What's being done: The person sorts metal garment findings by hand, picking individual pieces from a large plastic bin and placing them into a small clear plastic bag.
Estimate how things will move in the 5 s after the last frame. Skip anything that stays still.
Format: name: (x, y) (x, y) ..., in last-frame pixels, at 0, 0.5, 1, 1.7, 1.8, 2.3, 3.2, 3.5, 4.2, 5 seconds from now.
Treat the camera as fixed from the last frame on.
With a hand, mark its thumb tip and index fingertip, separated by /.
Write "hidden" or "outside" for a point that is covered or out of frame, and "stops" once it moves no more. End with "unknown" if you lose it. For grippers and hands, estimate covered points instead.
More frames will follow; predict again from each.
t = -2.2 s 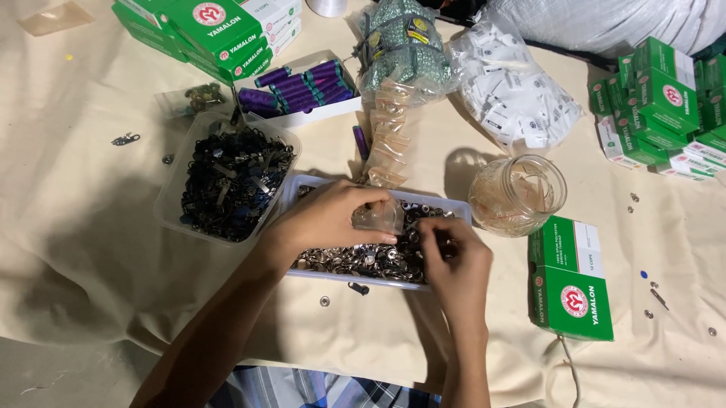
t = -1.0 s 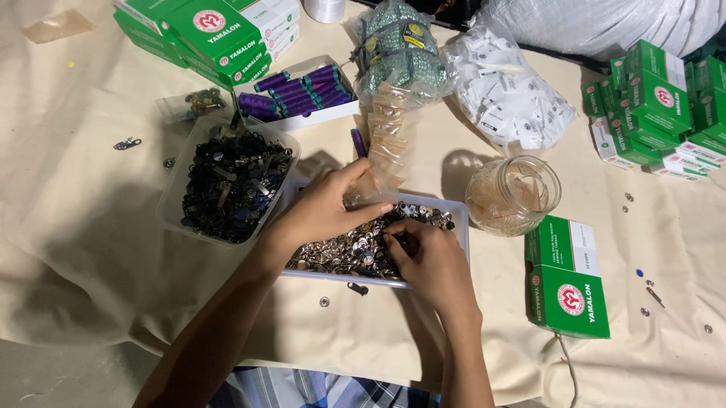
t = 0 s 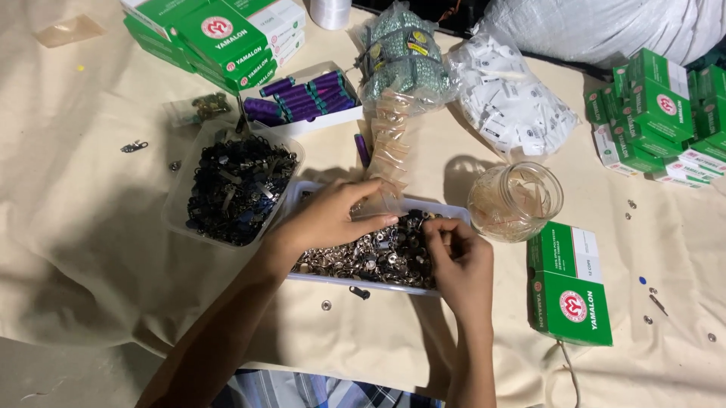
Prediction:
small clear plastic zip bag: (377, 205) (381, 210) (362, 191) (358, 179) (361, 177) (365, 190) (374, 210) (369, 190) (376, 204) (356, 177)
left hand: (394, 220)/(390, 195) (396, 226)/(396, 201) (385, 206)/(385, 188) (365, 169)/(370, 161) (365, 168)/(371, 160) (383, 198)/(382, 183) (394, 216)/(408, 197) (371, 170)/(394, 169) (390, 204)/(404, 190) (354, 153)/(375, 147)
right hand: (431, 229)/(427, 230) (421, 219)/(413, 211) (407, 245)/(406, 238) (366, 230)/(370, 219) (368, 229)/(371, 221) (397, 224)/(397, 216) (409, 215)/(406, 204) (388, 245)/(384, 234) (416, 218)/(416, 210) (358, 226)/(362, 215)

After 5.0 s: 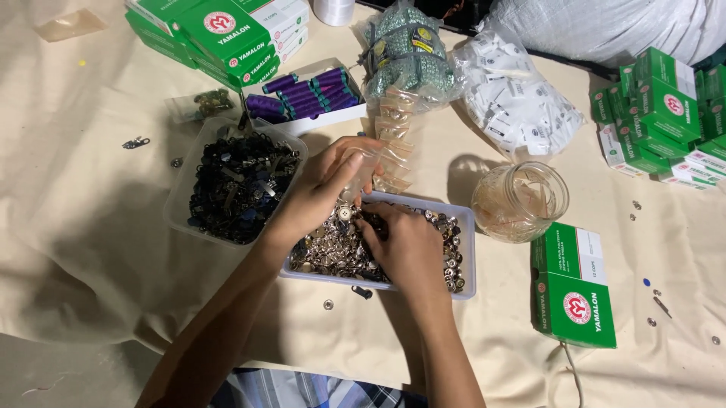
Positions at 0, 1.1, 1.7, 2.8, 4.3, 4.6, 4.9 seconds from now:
small clear plastic zip bag: (361, 173) (365, 173) (356, 171) (363, 175) (367, 186) (372, 208) (374, 199)
left hand: (360, 150)/(380, 143) (359, 157)/(378, 143) (346, 148)/(378, 141) (359, 152)/(378, 152) (378, 190)/(383, 176) (379, 225)/(381, 200) (383, 212)/(382, 191)
right hand: (362, 223)/(365, 212) (370, 235)/(370, 226) (359, 212)/(363, 206) (355, 260)/(353, 242) (409, 257)/(406, 238) (380, 264)/(385, 243) (402, 242)/(401, 224)

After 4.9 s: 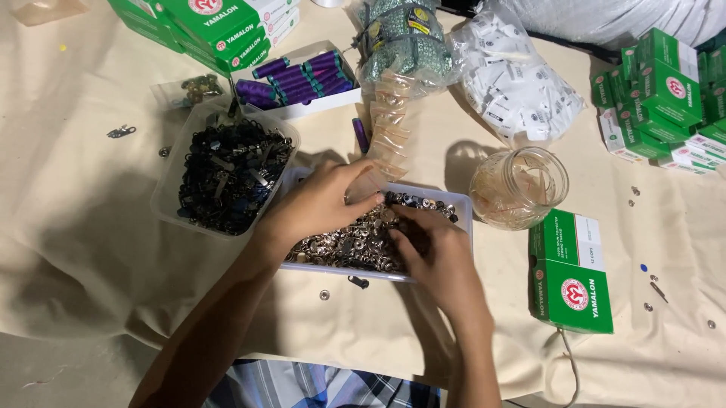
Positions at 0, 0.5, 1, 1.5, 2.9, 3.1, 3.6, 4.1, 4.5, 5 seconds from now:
small clear plastic zip bag: (366, 186) (367, 198) (367, 195) (369, 196) (371, 206) (372, 209) (371, 209) (375, 220) (369, 187) (373, 193)
left hand: (376, 200)/(375, 178) (376, 217)/(374, 202) (382, 213)/(387, 199) (383, 219)/(378, 204) (391, 218)/(396, 211) (391, 223)/(398, 215) (398, 225)/(402, 211) (397, 238)/(403, 220) (385, 187)/(399, 180) (382, 202)/(391, 185)
right hand: (397, 230)/(395, 212) (397, 229)/(395, 221) (383, 243)/(391, 227) (400, 248)/(391, 219) (407, 228)/(408, 210) (406, 226)/(406, 215) (410, 227)/(412, 218) (413, 224)/(412, 218) (426, 223)/(420, 210) (395, 238)/(388, 223)

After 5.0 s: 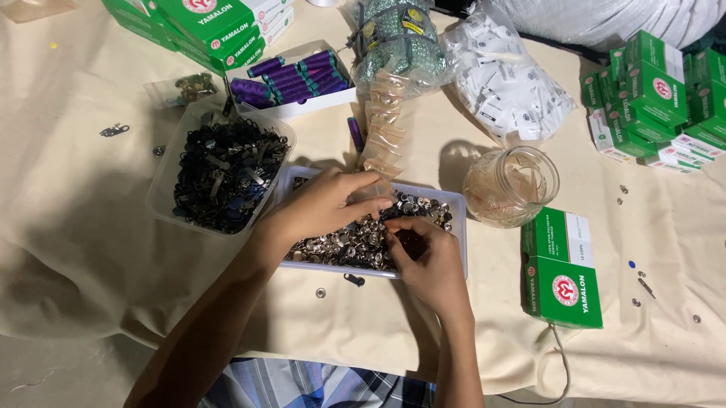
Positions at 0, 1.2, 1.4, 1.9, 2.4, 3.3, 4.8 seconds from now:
small clear plastic zip bag: (371, 193) (369, 188) (368, 187) (369, 198) (367, 189) (366, 193) (372, 210)
left hand: (380, 201)/(389, 185) (381, 188)/(382, 197) (382, 189)/(383, 199) (386, 226)/(389, 199) (380, 200)/(393, 181) (383, 207)/(391, 192) (390, 226)/(386, 212)
right hand: (392, 236)/(385, 222) (387, 230)/(391, 216) (400, 222)/(394, 216) (387, 237)/(396, 209) (385, 241)/(389, 216) (384, 230)/(390, 225) (387, 251)/(391, 244)

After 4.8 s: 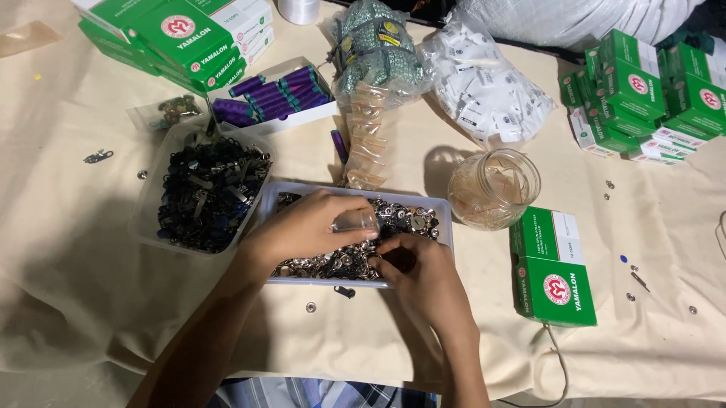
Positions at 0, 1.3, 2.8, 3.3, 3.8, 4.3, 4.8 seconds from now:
right hand: (372, 261)/(377, 254) (387, 262)/(389, 251) (401, 253)/(396, 241) (376, 250)/(381, 239) (379, 256)/(377, 244) (389, 261)/(383, 252) (386, 241)/(391, 225)

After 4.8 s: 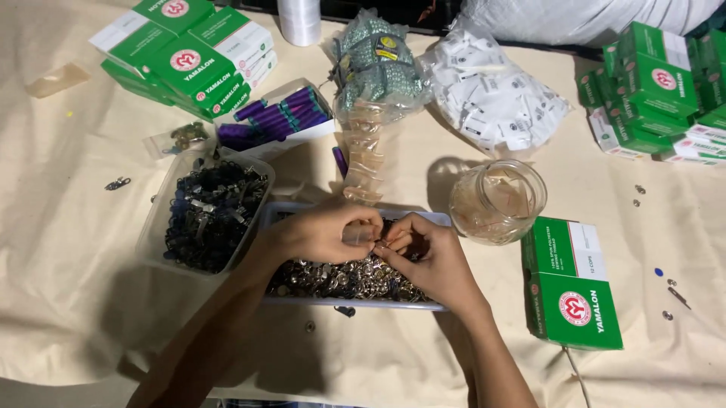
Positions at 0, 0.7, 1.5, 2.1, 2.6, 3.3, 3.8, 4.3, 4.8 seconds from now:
small clear plastic zip bag: (358, 235) (352, 236) (347, 231) (354, 237) (352, 213) (355, 225) (355, 236) (350, 235) (354, 226)
left hand: (372, 246)/(374, 240) (374, 255)/(377, 246) (370, 244)/(371, 234) (373, 254)/(379, 242) (365, 216)/(368, 221) (369, 231)/(382, 219) (370, 251)/(379, 234) (366, 247)/(366, 232) (366, 231)/(370, 228)
right hand: (380, 257)/(385, 240) (378, 261)/(383, 257) (379, 263)/(371, 253) (374, 245)/(372, 233) (385, 268)/(383, 253) (386, 253)/(390, 249) (386, 237)/(382, 233) (380, 273)/(373, 254) (362, 272)/(347, 263)

